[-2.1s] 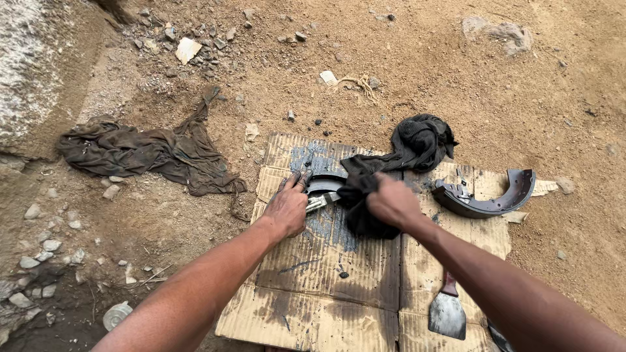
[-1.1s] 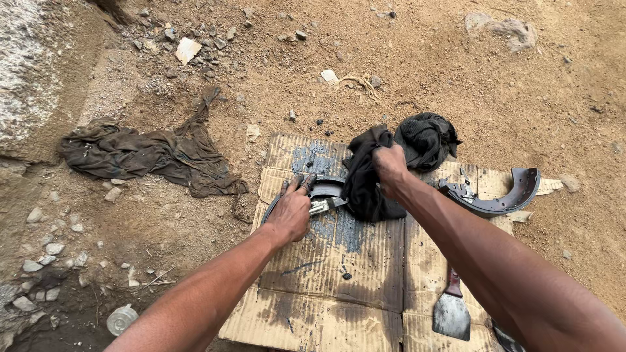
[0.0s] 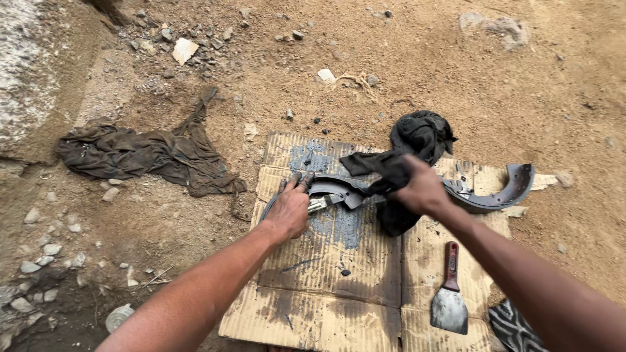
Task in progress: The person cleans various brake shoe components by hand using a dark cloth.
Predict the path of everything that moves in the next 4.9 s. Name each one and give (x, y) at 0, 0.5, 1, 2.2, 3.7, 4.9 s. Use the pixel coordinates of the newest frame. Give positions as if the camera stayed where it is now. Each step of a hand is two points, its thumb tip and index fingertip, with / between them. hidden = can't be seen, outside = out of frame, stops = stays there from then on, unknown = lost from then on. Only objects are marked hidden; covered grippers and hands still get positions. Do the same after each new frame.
black wiping cloth: (395, 191) (349, 208) (349, 203) (341, 154) (329, 147) (345, 197)
brake shoe with silver lever: (323, 190) (327, 190) (311, 189) (302, 207) stops
left hand: (289, 211)/(295, 217) (289, 209)/(298, 214) (271, 184)/(280, 172) (335, 137)/(341, 156) (281, 105)/(334, 119) (321, 139)/(356, 155)
right hand: (391, 196)/(386, 169) (354, 221)/(348, 190) (357, 203)/(347, 182) (338, 136)/(345, 121) (314, 146)/(323, 132) (331, 133)/(331, 136)

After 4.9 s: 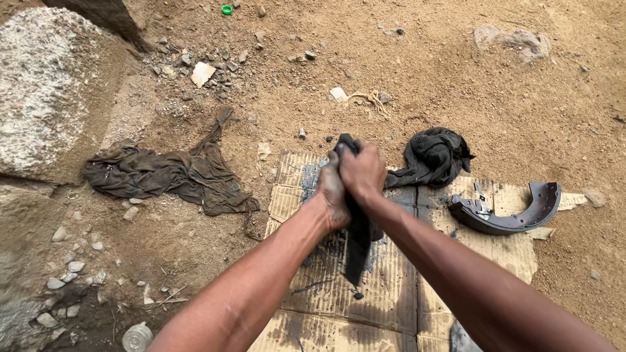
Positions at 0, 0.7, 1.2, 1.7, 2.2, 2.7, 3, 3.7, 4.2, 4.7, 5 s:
black wiping cloth: (357, 215) (365, 188) (333, 204) (332, 207) (334, 203) (344, 192) (343, 199) (354, 187) (339, 196) (344, 199) (360, 184)
brake shoe with silver lever: (313, 228) (313, 228) (308, 215) (308, 203) (305, 203) (305, 215) (304, 215) (305, 217) (308, 197) stops
left hand: (334, 156)/(369, 173) (372, 194)/(371, 171) (322, 178)/(297, 173) (297, 198)/(287, 199) (306, 203)/(287, 203) (303, 202)/(288, 210) (307, 204)/(284, 211) (288, 204)/(283, 206) (296, 203)/(282, 210) (292, 208)/(288, 205) (296, 205)/(291, 206)
right hand: (344, 151)/(344, 154) (376, 157)/(371, 157) (345, 189)/(343, 176) (315, 268)/(302, 261) (313, 257)/(295, 254) (339, 238)/(327, 232) (337, 238)/(316, 241) (319, 210)/(317, 205) (333, 192)/(325, 178) (338, 200)/(322, 189) (335, 201)/(321, 190)

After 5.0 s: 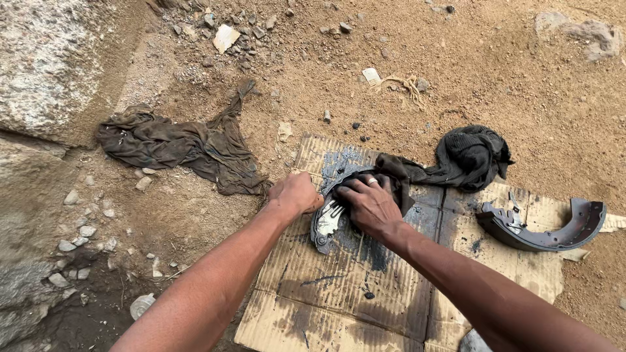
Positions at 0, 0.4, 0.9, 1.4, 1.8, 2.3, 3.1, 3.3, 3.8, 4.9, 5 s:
black wiping cloth: (383, 186) (381, 182) (382, 185) (384, 185) (381, 203) (399, 186) (397, 188) (401, 189) (398, 197) (391, 190) (390, 192)
left hand: (312, 199)/(306, 200) (315, 198)/(305, 200) (319, 198)/(307, 192) (316, 199)/(308, 203) (307, 193)/(307, 199) (320, 202)/(309, 202) (322, 203)/(313, 187) (328, 198)/(313, 187) (328, 199)/(312, 187) (330, 199)/(305, 187) (332, 201)/(305, 186)
right hand: (355, 201)/(341, 187) (365, 193)/(351, 178) (346, 211)/(333, 198) (362, 199)/(337, 187) (382, 184)/(384, 184) (359, 200)/(337, 185) (356, 204)/(345, 191) (357, 206)/(341, 189) (351, 221)/(330, 199) (375, 203)/(350, 192) (378, 198)/(356, 189)

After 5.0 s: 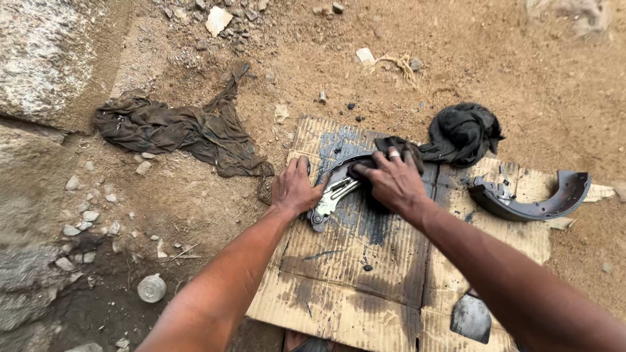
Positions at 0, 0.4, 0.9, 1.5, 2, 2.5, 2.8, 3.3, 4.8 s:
black wiping cloth: (389, 166) (396, 162) (419, 167) (378, 175) (396, 165) (408, 165) (418, 191) (408, 168) (373, 181)
brake shoe with silver lever: (336, 182) (339, 179) (347, 176) (331, 182) (340, 171) (344, 170) (357, 168) (350, 167) (346, 168)
left hand: (332, 177)/(305, 164) (333, 177)/(308, 168) (318, 185)/(310, 186) (317, 186)/(307, 190) (314, 184)/(307, 190) (315, 186)/(306, 184) (320, 186)/(312, 180) (328, 179)/(308, 179) (293, 201)/(288, 166)
right hand: (377, 172)/(356, 166) (378, 176)/(365, 158) (457, 137)/(462, 130) (370, 201)/(338, 185) (405, 179)/(392, 171) (392, 187)/(371, 162) (425, 179)/(411, 164) (399, 183)/(388, 153) (321, 183)/(320, 170)

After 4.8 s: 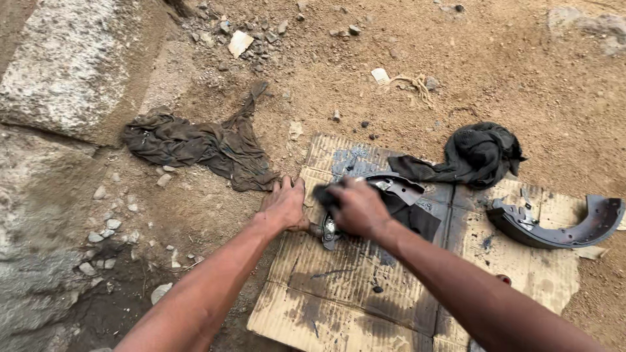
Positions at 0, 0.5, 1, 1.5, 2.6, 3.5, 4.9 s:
black wiping cloth: (381, 205) (364, 212) (384, 212) (384, 211) (392, 217) (390, 222) (395, 225)
brake shoe with silver lever: (354, 191) (338, 202) (355, 189) (339, 202) (361, 189) (360, 188) (357, 194)
left hand: (301, 224)/(296, 188) (303, 227)/(298, 190) (305, 227)/(300, 185) (305, 225)/(299, 181) (312, 205)/(291, 156) (316, 195)/(311, 195) (310, 188)/(315, 179)
right hand: (328, 207)/(327, 193) (337, 194)/(340, 183) (335, 217)/(315, 204) (369, 182)/(362, 174) (338, 229)/(319, 216) (323, 233)/(317, 218) (324, 242)/(330, 232)

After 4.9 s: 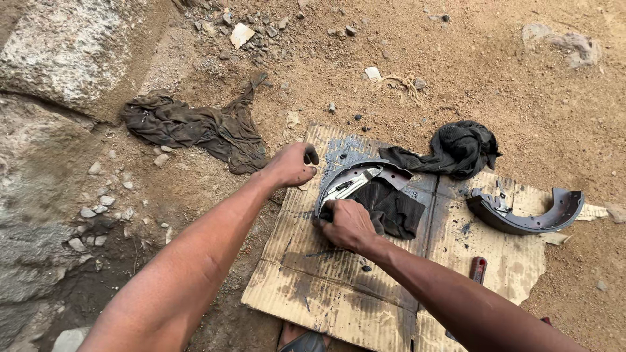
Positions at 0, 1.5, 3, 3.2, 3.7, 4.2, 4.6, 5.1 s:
black wiping cloth: (386, 207) (382, 194) (407, 180) (412, 188) (444, 188) (413, 129) (395, 125) (398, 119)
brake shoe with silver lever: (352, 178) (341, 158) (404, 155) (401, 156) (373, 160) (355, 167) (350, 167) (356, 165)
left hand: (308, 171)/(313, 163) (335, 156)/(330, 124) (407, 172)/(415, 96) (392, 166)/(413, 98) (387, 155)/(382, 109) (397, 156)/(382, 124) (391, 144)/(381, 125) (402, 153)/(380, 131)
right hand: (319, 222)/(325, 214) (363, 143)/(348, 141) (420, 136)/(411, 127) (418, 155)/(405, 141) (458, 159)/(458, 139) (432, 132)/(424, 105) (396, 138)/(387, 113) (403, 114)/(391, 96)

